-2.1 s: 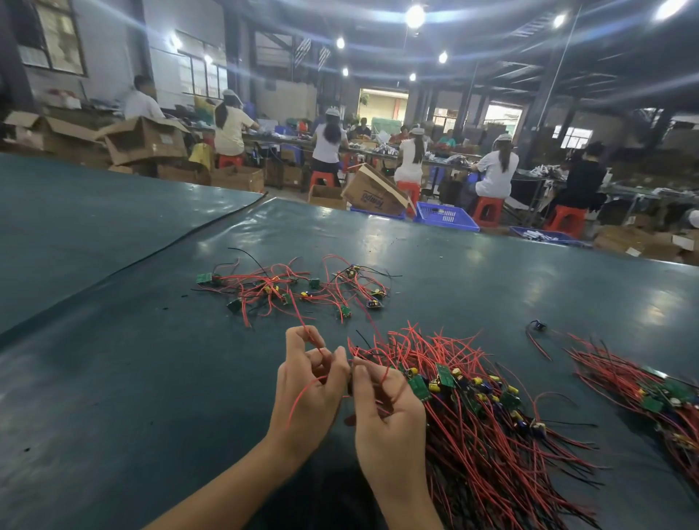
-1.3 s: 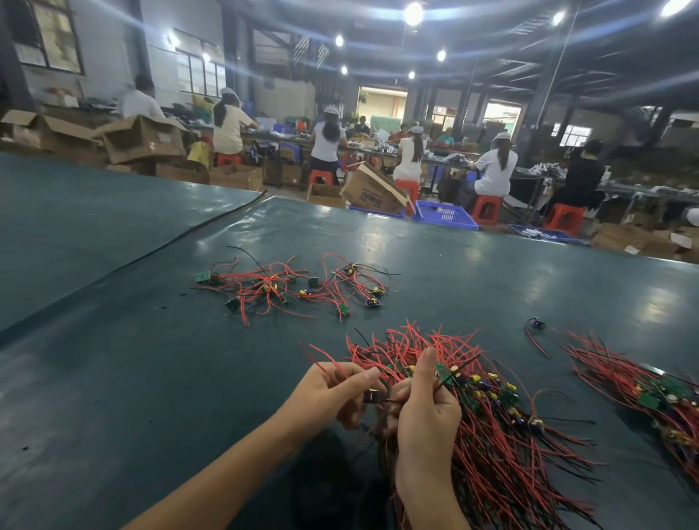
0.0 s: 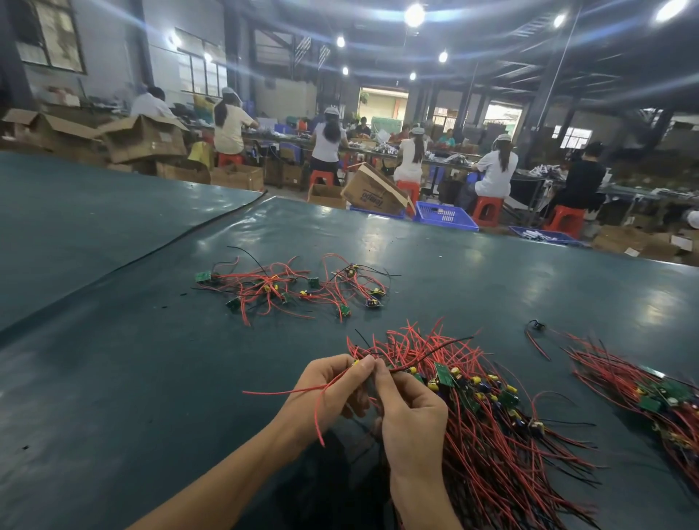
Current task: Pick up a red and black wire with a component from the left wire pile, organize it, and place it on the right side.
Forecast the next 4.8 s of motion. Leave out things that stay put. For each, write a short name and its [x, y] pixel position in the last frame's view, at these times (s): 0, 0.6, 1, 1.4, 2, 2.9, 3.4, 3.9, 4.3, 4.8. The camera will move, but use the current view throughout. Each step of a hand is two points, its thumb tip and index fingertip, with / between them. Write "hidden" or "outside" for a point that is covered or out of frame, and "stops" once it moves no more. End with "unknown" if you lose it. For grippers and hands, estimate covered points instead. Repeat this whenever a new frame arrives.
small circuit board with red and black wires: [369, 364] [350, 351] [364, 362] [336, 339] [360, 378] [365, 372] [365, 362] [349, 364] [385, 373] [414, 382]
left hand: [378, 356]/[370, 388] [354, 337]/[352, 373] [372, 352]/[367, 387] [336, 322]/[347, 344] [366, 343]/[355, 400] [372, 349]/[365, 398] [373, 344]/[371, 394] [357, 344]/[352, 386] [361, 350]/[367, 400] [344, 334]/[336, 315]
right hand: [374, 359]/[360, 370] [436, 348]/[422, 351] [411, 351]/[392, 355] [426, 345]/[396, 354] [368, 354]/[351, 390] [412, 349]/[404, 357] [388, 352]/[371, 363] [437, 345]/[412, 357] [397, 349]/[371, 404] [444, 359]/[395, 363]

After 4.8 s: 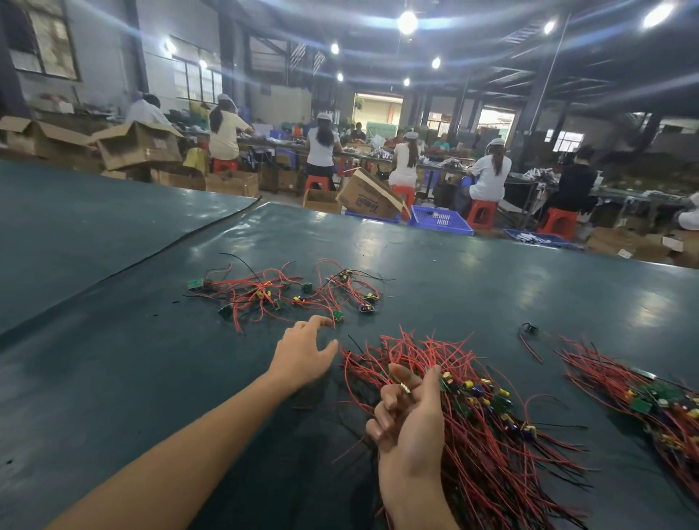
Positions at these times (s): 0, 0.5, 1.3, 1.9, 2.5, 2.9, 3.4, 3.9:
small circuit board with red and black wires: [337, 317] [338, 315] [333, 288] [342, 365] [347, 374] [344, 363] [373, 397] [328, 352]
left hand: [336, 340]/[329, 321] [346, 329]/[336, 308] [333, 288]/[331, 283] [340, 353]/[345, 349] [328, 347]/[327, 360] [331, 341]/[325, 351] [375, 396]/[359, 386] [329, 351]/[324, 336]
right hand: [434, 364]/[385, 369] [413, 358]/[390, 387] [416, 360]/[376, 370] [364, 364]/[361, 370] [382, 358]/[363, 365] [416, 352]/[393, 354] [382, 360]/[368, 367] [427, 353]/[406, 355]

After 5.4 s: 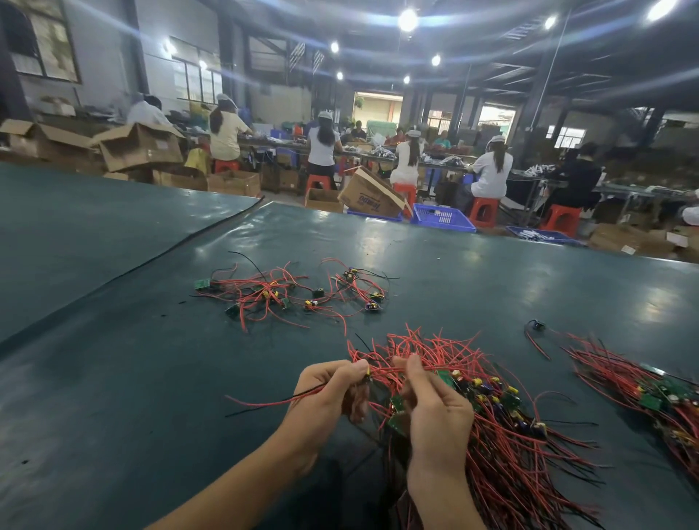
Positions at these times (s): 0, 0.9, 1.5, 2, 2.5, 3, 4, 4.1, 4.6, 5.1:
small circuit board with red and black wires: [366, 374] [351, 371] [406, 372] hidden hidden hidden hidden hidden hidden hidden
small circuit board with red and black wires: [233, 311] [233, 311] [233, 311] [229, 313] [227, 314] [225, 315] [377, 358] [376, 364] [364, 375] [366, 381]
left hand: [378, 363]/[366, 398] [356, 363]/[347, 395] [365, 355]/[369, 379] [287, 314]/[284, 300] [258, 318]/[249, 295] [234, 327]/[225, 320] [375, 330]/[374, 335] [374, 346]/[371, 352] [334, 350]/[336, 368] [342, 353]/[356, 364]
right hand: [409, 354]/[393, 356] [446, 350]/[421, 357] [422, 365]/[381, 387] [469, 363]/[430, 341] [456, 359]/[417, 346] [448, 358]/[414, 348] [382, 360]/[378, 358] [377, 363]/[371, 361] [377, 364]/[361, 376] [384, 361]/[366, 383]

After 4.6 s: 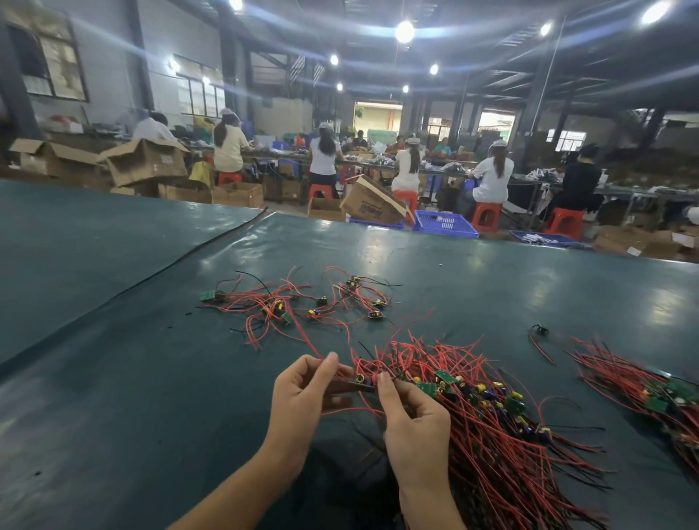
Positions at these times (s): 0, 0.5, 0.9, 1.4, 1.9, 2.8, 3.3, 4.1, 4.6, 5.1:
small circuit board with red and black wires: [366, 382] [367, 388] [372, 387] [364, 382] [373, 381] [369, 380] [339, 353] hidden hidden hidden
left hand: [337, 358]/[339, 376] [345, 361]/[359, 371] [372, 380]/[375, 381] [375, 383]/[382, 391] [375, 383]/[383, 388] [382, 382]/[380, 387] [342, 356]/[348, 363] unknown
right hand: [379, 371]/[364, 384] [386, 368]/[368, 390] [380, 372]/[364, 389] [379, 369]/[366, 390] [388, 367]/[369, 370] [415, 359]/[394, 357] [439, 355]/[411, 355] unknown

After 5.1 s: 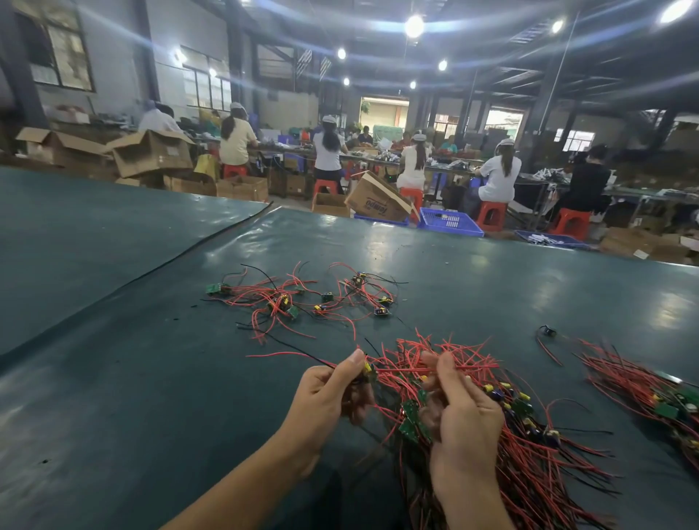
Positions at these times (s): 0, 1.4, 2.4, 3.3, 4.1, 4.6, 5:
small circuit board with red and black wires: hidden [433, 369] [459, 388] stops
small circuit board with red and black wires: [292, 311] hidden [323, 287] [374, 382] [381, 395] [380, 378] [365, 367]

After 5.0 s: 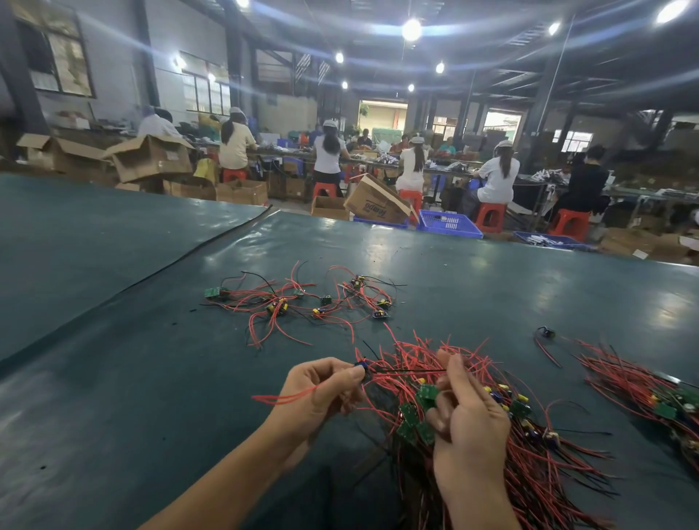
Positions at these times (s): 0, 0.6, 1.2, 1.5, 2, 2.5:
small circuit board with red and black wires: [363, 370] [367, 379] [319, 343] [358, 400] [357, 422] [357, 428]
left hand: [367, 379]/[359, 392] [379, 388]/[368, 398] [316, 329]/[335, 345] [371, 373]/[363, 401] [385, 409]/[363, 431] [384, 405]/[356, 434]
right hand: [448, 357]/[433, 358] [394, 366]/[379, 363] [409, 385]/[359, 358] [371, 368]/[349, 403] [389, 372]/[376, 381] [381, 366]/[368, 392]

